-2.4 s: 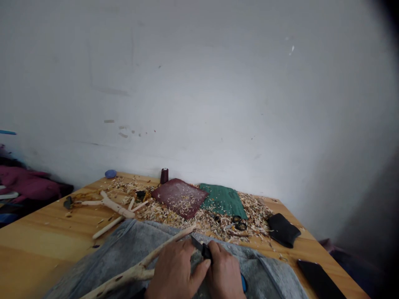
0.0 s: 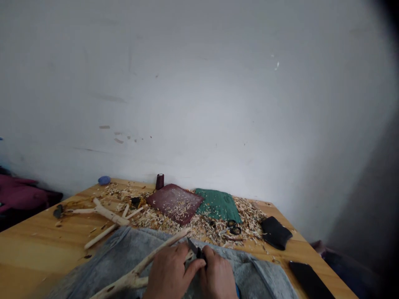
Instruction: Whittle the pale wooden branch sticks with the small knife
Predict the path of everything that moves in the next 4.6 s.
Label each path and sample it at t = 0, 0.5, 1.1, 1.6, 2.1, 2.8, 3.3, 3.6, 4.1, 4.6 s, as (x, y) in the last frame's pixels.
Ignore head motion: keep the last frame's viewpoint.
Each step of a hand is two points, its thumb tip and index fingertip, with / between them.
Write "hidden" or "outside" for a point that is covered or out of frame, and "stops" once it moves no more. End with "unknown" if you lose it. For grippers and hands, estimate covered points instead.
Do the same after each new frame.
left hand: (196, 258)/(190, 256) (195, 259)/(188, 254) (196, 258)/(193, 258) (197, 259)/(189, 261) (198, 262)/(189, 255) (195, 261)/(192, 256) (198, 257)/(192, 268) (206, 263)/(191, 259) (198, 262)/(191, 260) (196, 259)/(192, 265)

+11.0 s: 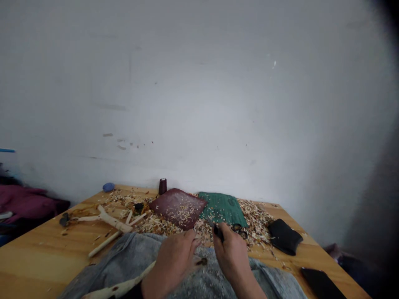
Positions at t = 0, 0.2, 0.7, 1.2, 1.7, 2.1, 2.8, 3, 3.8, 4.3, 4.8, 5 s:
pale forked wooden branch: (142, 280) (170, 281) (177, 283) (182, 283) (187, 285) (187, 287) (187, 290) (157, 273) (185, 291) (185, 291) (187, 291) (188, 292)
small knife with black and blue handle: (218, 233) (211, 242) (218, 243) (217, 245) (210, 244) stops
left hand: (192, 241)/(194, 248) (201, 233)/(201, 244) (199, 238)/(202, 245) (206, 242)/(202, 248) (210, 245)/(204, 246) (209, 246)/(203, 247) (210, 249)/(202, 253) (208, 246)/(200, 254) (207, 250)/(198, 248) (207, 251)/(197, 247) (207, 249)/(198, 248) (206, 250)/(200, 255)
right hand: (217, 235)/(215, 237) (215, 243)/(210, 244) (221, 246)/(216, 246) (219, 249)/(212, 248) (214, 249)/(208, 252) (211, 249)/(207, 252) (216, 254)/(210, 251) (218, 252)/(211, 250) (208, 250)/(207, 254) (206, 251)/(205, 255) (207, 249)/(206, 257) (209, 251)/(205, 254)

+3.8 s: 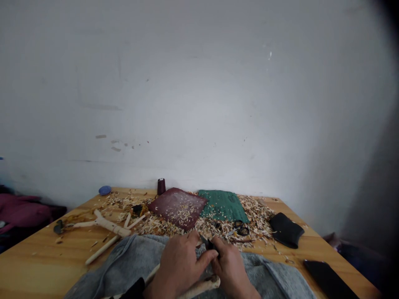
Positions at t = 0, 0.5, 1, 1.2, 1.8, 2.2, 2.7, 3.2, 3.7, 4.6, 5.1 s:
pale forked wooden branch: (187, 293) (187, 294) (190, 293) (191, 294) (149, 279) (147, 278) (196, 240) (197, 242) (197, 245) (199, 246) (198, 250)
small knife with black and blue handle: (209, 245) (209, 246) (209, 246) (209, 243) (222, 241) (224, 239) (212, 244) (212, 245) (210, 246) (208, 246) (207, 248)
left hand: (209, 249)/(199, 248) (209, 250)/(198, 247) (209, 248)/(200, 248) (208, 249)/(201, 255) (206, 249)/(205, 254) (197, 245)/(198, 251) (196, 244)/(199, 250) (199, 243)/(203, 246) (202, 253)/(203, 252) (205, 251)/(201, 252) (205, 253)/(202, 255)
right hand: (210, 250)/(208, 253) (207, 251)/(207, 255) (208, 248)/(208, 257) (211, 250)/(207, 253) (218, 238)/(216, 245) (221, 238)/(219, 243) (215, 248)/(211, 249) (213, 249)/(209, 250) (212, 252)/(207, 250) (208, 250)/(204, 252) (206, 253)/(205, 259)

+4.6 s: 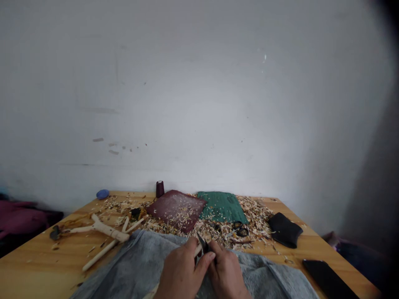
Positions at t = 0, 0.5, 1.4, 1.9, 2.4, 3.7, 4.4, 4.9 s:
pale forked wooden branch: (198, 249) (197, 253) (196, 254) (197, 255) (199, 251) (183, 285) (133, 298) (128, 287)
small knife with black and blue handle: (207, 248) (206, 251) (206, 253) (207, 252) (211, 248) (225, 242) (212, 256) (211, 244)
left hand: (204, 253)/(200, 255) (204, 256)/(201, 258) (203, 259)/(199, 264) (202, 257)/(201, 263) (200, 255)/(199, 264) (187, 256)/(188, 258) (186, 266)/(183, 271) (178, 248)/(175, 247)
right hand: (207, 253)/(204, 255) (205, 255)/(204, 262) (203, 258)/(203, 264) (209, 258)/(205, 259) (211, 252)/(208, 252) (218, 239)/(217, 243) (212, 257)/(212, 259) (212, 246)/(208, 248)

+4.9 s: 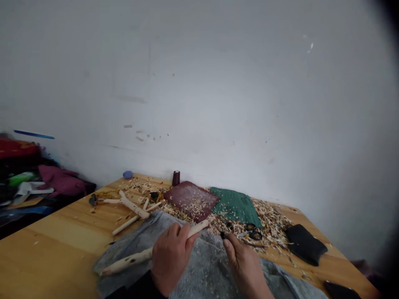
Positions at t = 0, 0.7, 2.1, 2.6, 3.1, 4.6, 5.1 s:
pale forked wooden branch: (148, 255) (202, 208) (174, 212) (187, 201) (203, 188) (215, 201) (214, 203)
small knife with black and blue handle: (224, 238) (257, 217) (235, 211) (239, 206) (227, 207) (222, 213) (221, 214)
left hand: (193, 234)/(189, 232) (204, 172)/(203, 183) (166, 179)/(165, 186) unknown
right hand: (225, 240)/(220, 240) (260, 212)/(248, 213) (240, 206)/(221, 204) (241, 201)/(227, 207) (227, 213)/(217, 201) (221, 222)/(218, 205) (220, 225)/(216, 207)

